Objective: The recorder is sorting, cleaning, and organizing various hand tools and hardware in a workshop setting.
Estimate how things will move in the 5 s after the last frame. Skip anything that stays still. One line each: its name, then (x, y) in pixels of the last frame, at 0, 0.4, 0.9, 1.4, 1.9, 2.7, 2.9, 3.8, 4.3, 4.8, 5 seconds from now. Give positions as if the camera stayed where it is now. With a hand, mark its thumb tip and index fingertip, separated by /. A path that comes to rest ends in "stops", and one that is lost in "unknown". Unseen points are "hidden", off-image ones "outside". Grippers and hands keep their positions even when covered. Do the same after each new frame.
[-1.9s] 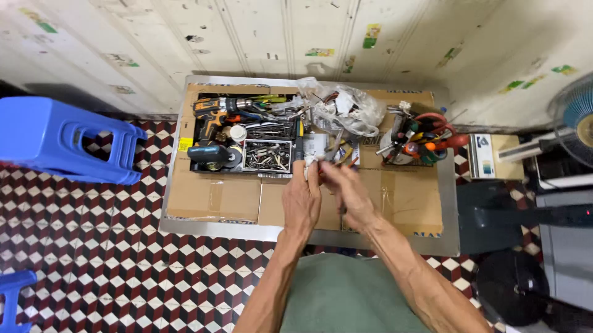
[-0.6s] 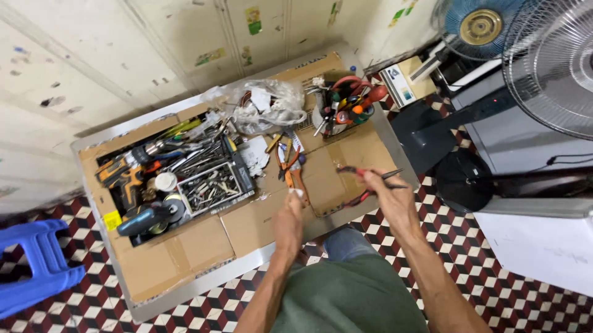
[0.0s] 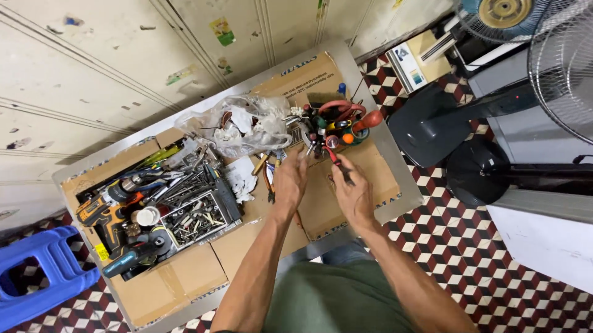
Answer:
red-handled needle-nose pliers: (340, 167) (351, 163) (318, 155) (321, 151) (310, 151) (305, 145) (313, 148) (295, 163) stops
orange-handled cutting pliers: (271, 187) (271, 187) (271, 187) (271, 187) (271, 187) (271, 187) (271, 187) (271, 187) (270, 188) (259, 193) (263, 224)
small white wiping rag: (302, 154) (309, 159) (292, 164) (288, 156) hidden hidden hidden (234, 281) (232, 281) (205, 273) (198, 265)
left hand: (304, 159)/(301, 148) (318, 155)/(313, 143) (302, 153)/(307, 153) (293, 151)/(296, 142) (290, 157)/(294, 146) (299, 153)/(298, 142) (304, 157)/(305, 146) (228, 265)/(242, 271) (221, 276)/(231, 268) (204, 267)/(205, 252) (192, 259)/(197, 241)
right hand: (336, 169)/(338, 156) (346, 165)/(348, 155) (314, 149)/(318, 145) (317, 140)/(319, 138) (308, 139)/(316, 140) (318, 175)/(333, 161) (331, 199)/(341, 185) (280, 205)/(293, 207) (274, 208)/(265, 199) (250, 219)/(251, 204) (248, 253)/(242, 248)

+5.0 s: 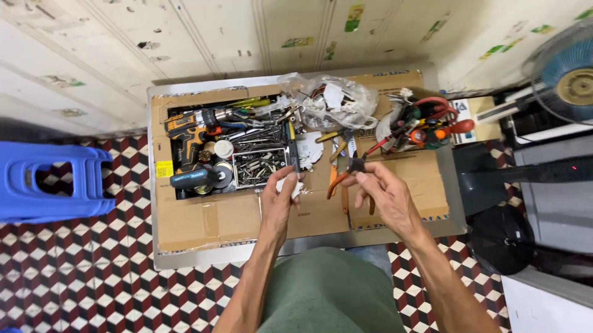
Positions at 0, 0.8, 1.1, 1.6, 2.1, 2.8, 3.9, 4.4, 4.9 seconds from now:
orange-handled cutting pliers: (355, 173) (298, 235) (286, 281) (279, 327) outside outside outside outside outside
small white wiping rag: (290, 187) (300, 269) outside outside outside outside outside outside hidden
left hand: (292, 176)/(292, 169) (290, 288)/(284, 242) outside/(272, 308) outside outside outside outside outside outside
right hand: (362, 176)/(352, 173) (315, 266)/(309, 270) outside outside outside outside outside outside outside

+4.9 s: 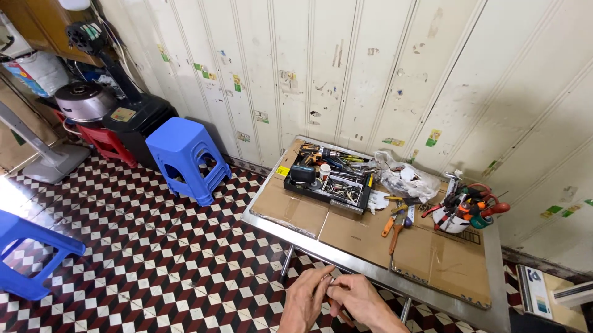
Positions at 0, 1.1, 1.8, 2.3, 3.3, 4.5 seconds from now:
orange-handled cutting pliers: (330, 289) (385, 252) (476, 229) (496, 231) (497, 203) hidden
left hand: (327, 279)/(328, 266) (370, 248)/(387, 251) (460, 242)/(456, 238) (469, 230)/(467, 229) (418, 215)/(414, 228) (455, 218)/(451, 222)
right hand: (330, 289)/(329, 299) (392, 252)/(393, 250) (474, 234)/(469, 235) (484, 240)/(479, 237) (500, 221)/(494, 226) (470, 229)/(469, 236)

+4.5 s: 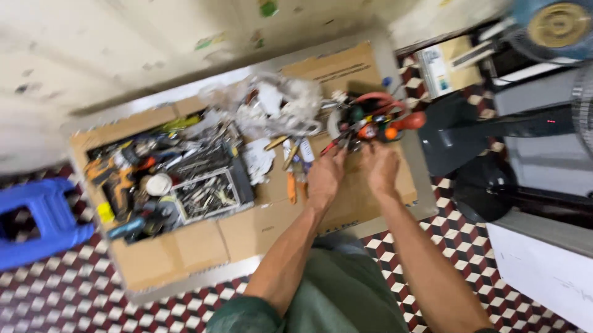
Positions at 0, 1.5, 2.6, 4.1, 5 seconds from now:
small white wiping rag: hidden (284, 204) (292, 223) (224, 249) (207, 280)
wooden-handled paintbrush: (302, 185) (305, 235) (321, 216) (238, 236) (217, 263)
left hand: (341, 153)/(338, 151) (272, 203)/(286, 190) (309, 214)/(307, 216) (228, 234)/(240, 228) (209, 259)/(218, 257)
right hand: (363, 147)/(365, 154) (321, 250)/(313, 246) (334, 243)/(327, 229) (308, 222)/(302, 218) (317, 175)/(320, 166)

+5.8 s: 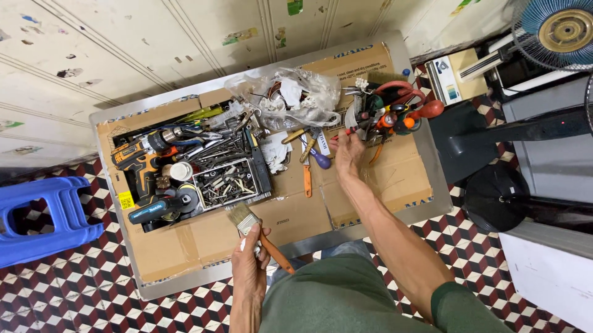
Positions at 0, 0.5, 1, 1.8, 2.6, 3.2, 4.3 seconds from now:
red-handled needle-nose pliers: (347, 133) (359, 187) (339, 238) (316, 252) (325, 241) (326, 235) (319, 235)
small white wiping rag: (247, 246) (254, 233) (268, 242) (264, 236) (272, 230) (276, 225) (284, 225)
wooden-handled paintbrush: (258, 235) (267, 224) (284, 228) (278, 230) (289, 226) (293, 219) (287, 212)
left hand: (254, 228)/(261, 229) (261, 216)/(270, 216) (279, 222)/(289, 215) (281, 225)/(286, 223) (292, 223)/(296, 226) (294, 216)/(302, 213) (296, 220)/(289, 201)
right hand: (342, 131)/(339, 136) (362, 198)/(362, 194) (353, 233)/(351, 229) (324, 254)/(333, 238) (325, 243)/(343, 243) (332, 238)/(356, 241) (330, 235)/(339, 229)

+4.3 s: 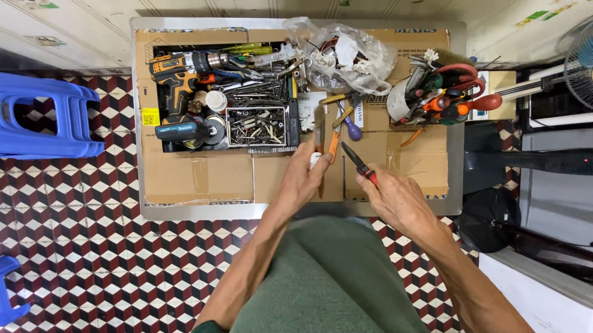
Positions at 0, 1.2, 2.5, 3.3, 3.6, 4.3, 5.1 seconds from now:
red-handled needle-nose pliers: (362, 167) (365, 169) (365, 174) (365, 177) (371, 173) (377, 177) (381, 175)
wooden-handled paintbrush: (321, 148) (327, 154) (337, 156) (338, 159) (334, 160) (337, 164) (346, 161)
left hand: (330, 157)/(325, 138) (330, 148)/(334, 155) (342, 149)/(346, 160) (343, 152)/(344, 163) (338, 153)/(342, 157) (345, 158)/(344, 165) (336, 142)/(352, 167)
right hand: (362, 178)/(368, 177) (363, 180)/(369, 183) (357, 185)/(362, 194) (360, 185)/(374, 193) (367, 182)/(375, 183) (370, 184)/(379, 179) (372, 184)/(381, 188)

